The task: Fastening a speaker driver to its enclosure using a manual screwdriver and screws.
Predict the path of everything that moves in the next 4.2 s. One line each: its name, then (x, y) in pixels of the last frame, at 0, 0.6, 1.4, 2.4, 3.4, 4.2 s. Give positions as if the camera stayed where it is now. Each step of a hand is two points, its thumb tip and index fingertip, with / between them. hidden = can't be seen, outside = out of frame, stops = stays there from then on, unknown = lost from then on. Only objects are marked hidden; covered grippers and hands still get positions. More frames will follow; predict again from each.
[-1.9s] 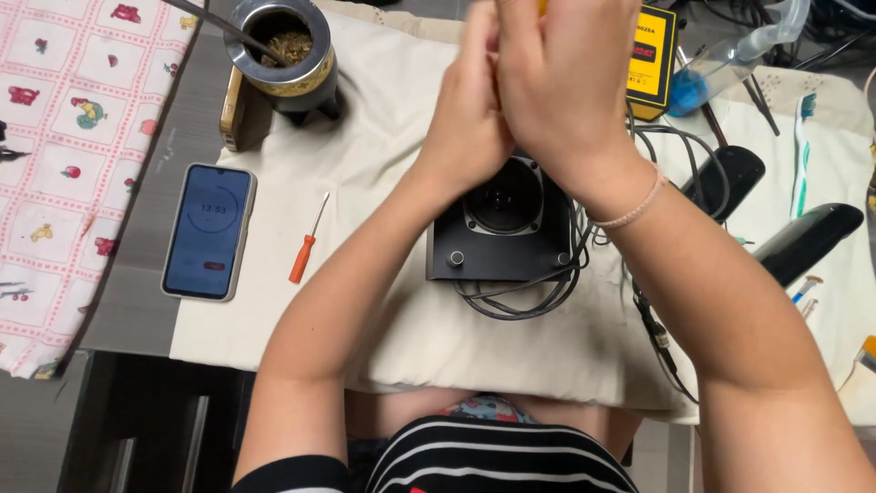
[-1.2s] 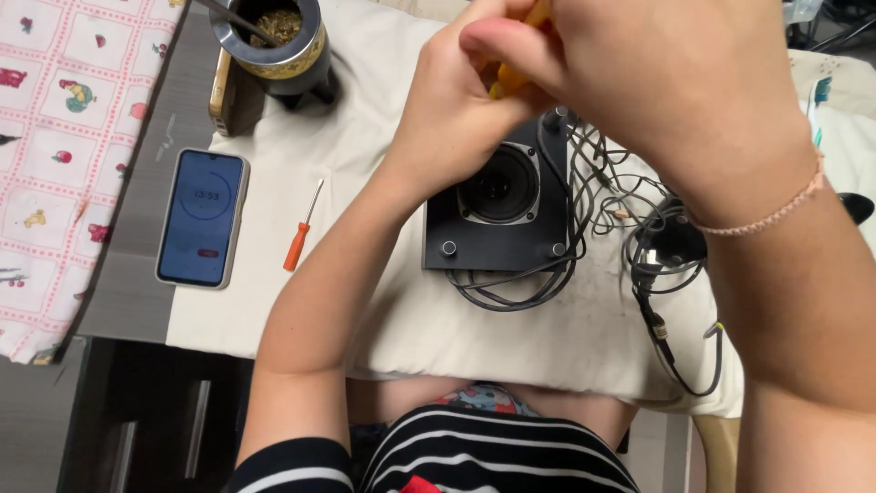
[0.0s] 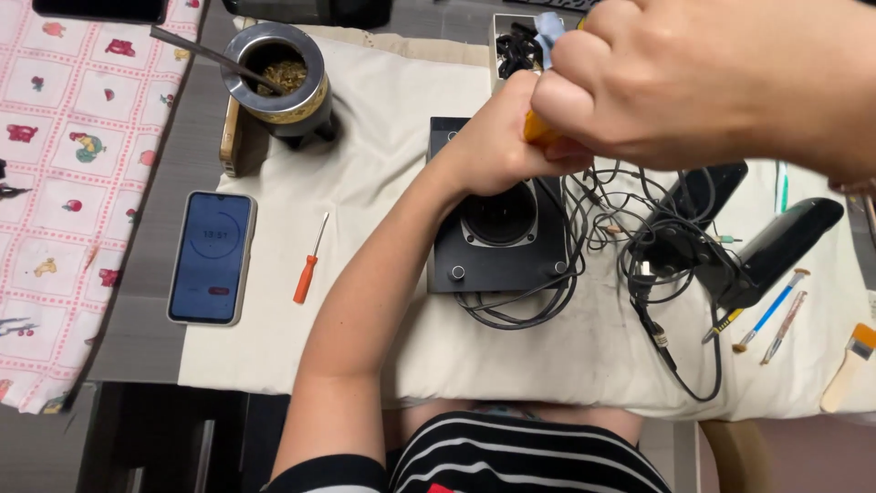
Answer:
yellow-handled screwdriver: (541, 126) (537, 131) (515, 132) (550, 140) (513, 135) (525, 135)
left hand: (584, 161)/(551, 148) (578, 169)/(537, 152) (515, 157)/(513, 137) (541, 190)/(531, 140) (493, 155)/(511, 150) (496, 156)/(514, 164)
right hand: (575, 92)/(597, 98) (579, 84)/(552, 95) (568, 102)/(527, 92) (563, 146)/(630, 122) (548, 120)/(507, 113) (562, 96)/(540, 91)

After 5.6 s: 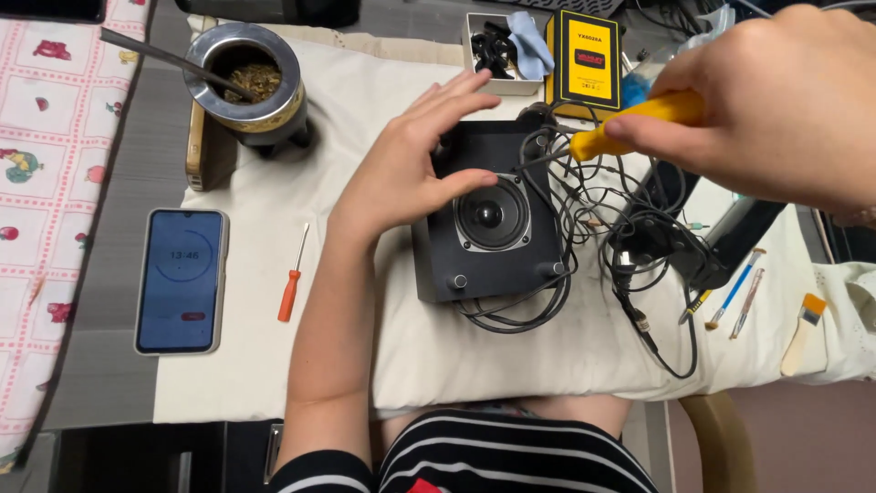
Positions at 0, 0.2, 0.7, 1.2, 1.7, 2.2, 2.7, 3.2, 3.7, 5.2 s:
yellow-handled screwdriver: (606, 138) (613, 147) (617, 143) (614, 140) (617, 144) (612, 145) (609, 142) (579, 140) (573, 144) (557, 159)
left hand: (496, 181)/(494, 102) (470, 198)/(457, 110) (469, 199)/(457, 115) (469, 199)/(456, 116) (469, 199)/(457, 118) (470, 199)/(457, 118) (470, 200)/(458, 117) (468, 199)/(458, 119) (468, 200)/(456, 120) (468, 233)/(458, 119)
right hand: (602, 132)/(670, 120) (620, 135)/(665, 129) (627, 134)/(662, 117) (628, 129)/(658, 123) (632, 138)/(660, 124) (625, 140)/(655, 126) (622, 148)/(638, 118) (599, 142)/(581, 117) (610, 121)/(574, 123) (548, 127)/(629, 118)

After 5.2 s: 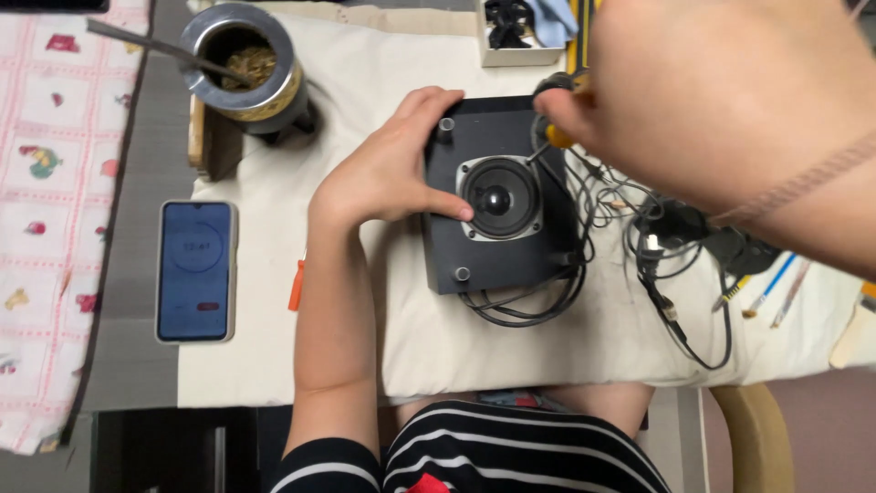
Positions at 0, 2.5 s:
yellow-handled screwdriver: (561, 133) (862, 240)
left hand: (473, 215)/(460, 90) (476, 279)/(416, 198)

